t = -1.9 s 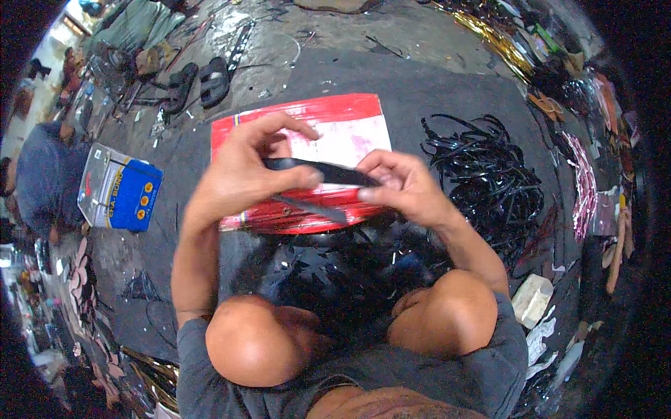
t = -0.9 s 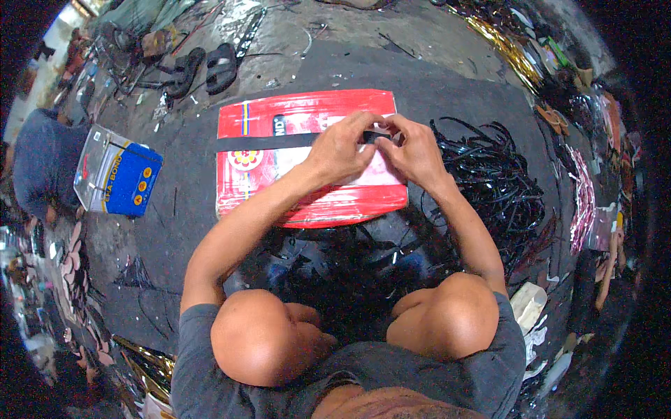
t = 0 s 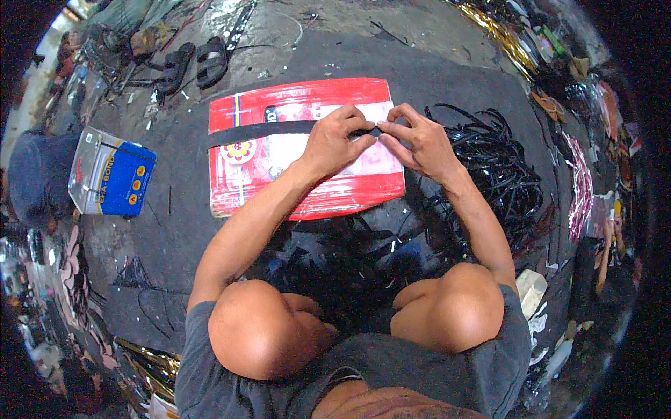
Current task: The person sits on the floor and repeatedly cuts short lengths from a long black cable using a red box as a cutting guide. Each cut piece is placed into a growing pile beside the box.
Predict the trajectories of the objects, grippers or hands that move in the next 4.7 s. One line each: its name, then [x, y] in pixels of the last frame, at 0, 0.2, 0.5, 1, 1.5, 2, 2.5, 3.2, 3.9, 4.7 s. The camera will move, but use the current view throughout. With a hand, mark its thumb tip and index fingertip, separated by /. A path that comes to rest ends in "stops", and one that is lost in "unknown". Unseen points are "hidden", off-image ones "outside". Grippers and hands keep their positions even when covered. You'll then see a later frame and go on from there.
black strip: [288, 127] [288, 127] [290, 127] [294, 133] [299, 135] [302, 136] [323, 133] [400, 148] [406, 149] hidden
left hand: [371, 137]/[371, 128] [371, 136]/[370, 127] [370, 133]/[369, 127] [374, 128]/[370, 126] [392, 132]/[389, 129] [385, 130]/[384, 128] [385, 132]/[383, 130] [390, 136]/[389, 132] [386, 141]/[396, 133] [333, 284]/[339, 278]
right hand: [388, 140]/[384, 127] [387, 140]/[385, 127] [387, 133]/[387, 124] [395, 120]/[400, 124] [408, 125]/[401, 131] [400, 116]/[404, 120] [416, 109]/[408, 117] [413, 146]/[415, 153] [419, 147]/[425, 150] [531, 133]/[533, 133]

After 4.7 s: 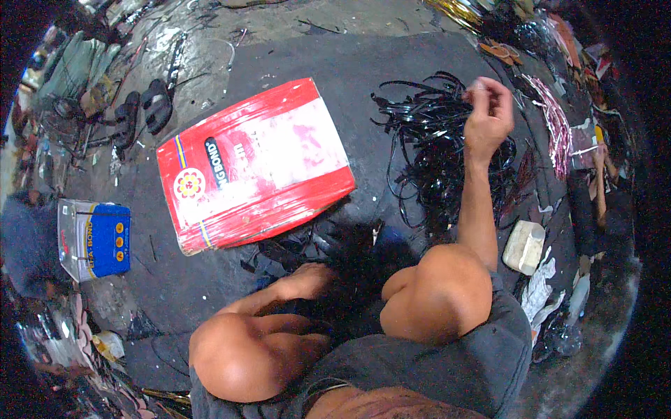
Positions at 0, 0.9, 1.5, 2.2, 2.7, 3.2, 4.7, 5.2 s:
black strip: hidden [301, 166] [331, 211] [326, 238] [225, 167] [227, 169] [238, 164] [240, 164]
left hand: [322, 288]/[326, 281] [292, 193]/[278, 174] [323, 239]/[313, 225] [339, 262]/[339, 187] [159, 203]/[154, 207] [307, 136]/[301, 122] [313, 129]/[310, 127] [325, 124]/[324, 122]
right hand: [477, 82]/[479, 81] [339, 173]/[325, 138] [360, 188]/[372, 200] [340, 249]/[343, 237] [313, 129]/[321, 132] [313, 130]/[318, 118] [324, 120]/[338, 122] [345, 103]/[341, 117]

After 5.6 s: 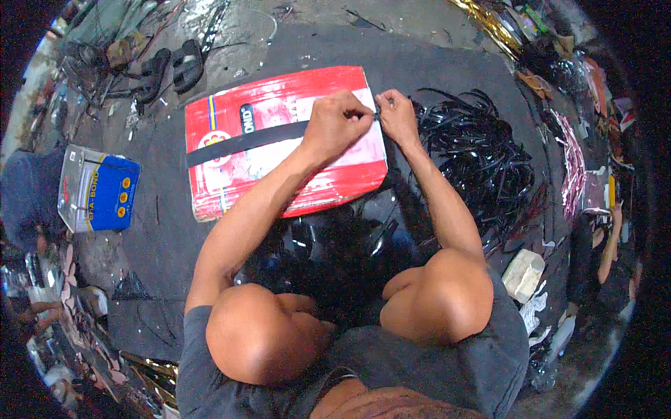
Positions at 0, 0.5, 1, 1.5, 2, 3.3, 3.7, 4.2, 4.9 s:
black strip: [281, 132] [302, 126] [376, 118] [398, 150] [402, 140] hidden hidden hidden hidden
black strip: hidden hidden hidden hidden hidden [387, 176] [381, 217] [303, 159] [264, 147]
left hand: [367, 117]/[365, 114] [373, 118]/[371, 115] [365, 118]/[364, 116] [364, 114]/[363, 113] [414, 157]/[410, 132] [357, 193]/[382, 158] [376, 218]/[405, 184] [191, 184]/[195, 175] [348, 128]/[348, 107]
right hand: [376, 96]/[380, 101] [401, 130]/[406, 132] [399, 91]/[389, 100] [402, 140]/[406, 149] [404, 119]/[408, 119] [375, 196]/[379, 193] [393, 227]/[381, 208] [393, 154]/[397, 148] [357, 128]/[361, 117]

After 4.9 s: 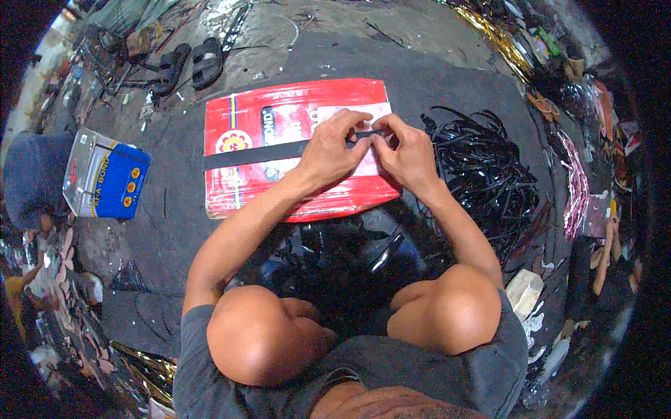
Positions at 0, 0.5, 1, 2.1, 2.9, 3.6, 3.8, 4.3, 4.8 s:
black strip: [281, 151] [283, 144] [280, 146] [291, 148] [397, 141] [396, 140] [403, 151] [401, 168] hidden
left hand: [365, 139]/[367, 119] [368, 147]/[367, 137] [368, 141]/[367, 136] [386, 138]/[385, 136] [387, 139]/[385, 136] [387, 138]/[386, 135] [387, 138]/[388, 135] [382, 150]/[393, 140] [366, 260]/[378, 242]
right hand: [373, 139]/[378, 129] [384, 149]/[384, 138] [383, 145]/[386, 135] [412, 120]/[403, 132] [427, 155]/[433, 155] [401, 125]/[399, 135] [406, 143]/[406, 152] [407, 150]/[407, 155] [501, 154]/[502, 156]

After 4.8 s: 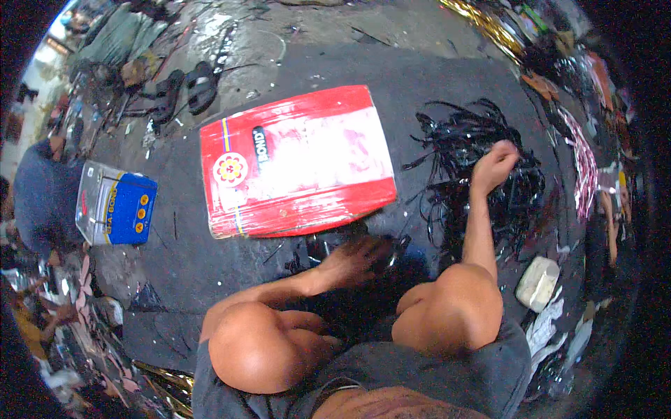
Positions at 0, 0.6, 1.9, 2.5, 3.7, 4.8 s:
black strip: hidden [308, 243] [480, 197] [308, 161] [278, 163] [285, 169]
left hand: [373, 265]/[384, 246] [302, 232]/[307, 224] [316, 301]/[324, 290] [206, 232]/[201, 223] [361, 156]/[358, 146] [365, 150]/[364, 148]
right hand: [499, 141]/[501, 142] [335, 265]/[320, 242] [559, 94]/[556, 77] [434, 100]/[428, 84] [374, 152]/[372, 143] [380, 137]/[388, 142]

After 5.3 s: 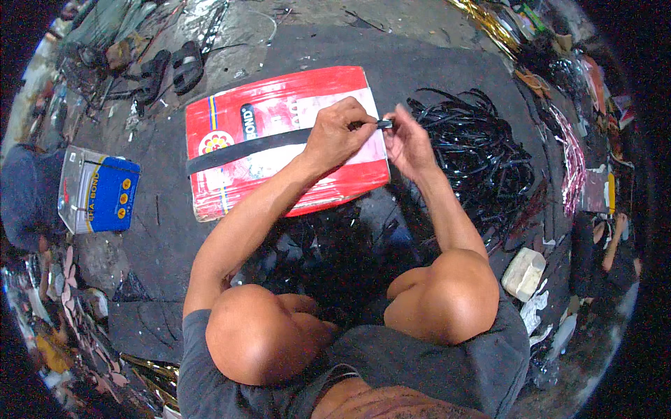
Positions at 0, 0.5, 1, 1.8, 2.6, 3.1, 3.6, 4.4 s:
black strip: [278, 140] [289, 138] [305, 131] [388, 139] [394, 167] [395, 144] [425, 163] hidden
left hand: [372, 124]/[371, 123] [371, 125]/[369, 123] [367, 125]/[364, 123] [373, 124]/[372, 121] [373, 175]/[376, 156] [334, 176]/[335, 183] [348, 227]/[347, 222] [321, 224]/[307, 228]
right hand: [394, 106]/[387, 117] [398, 122]/[402, 124] [384, 93]/[383, 100] [394, 127]/[397, 132] [403, 138]/[411, 137] [458, 71]/[460, 77] [497, 89]/[500, 93] [353, 221]/[347, 193]

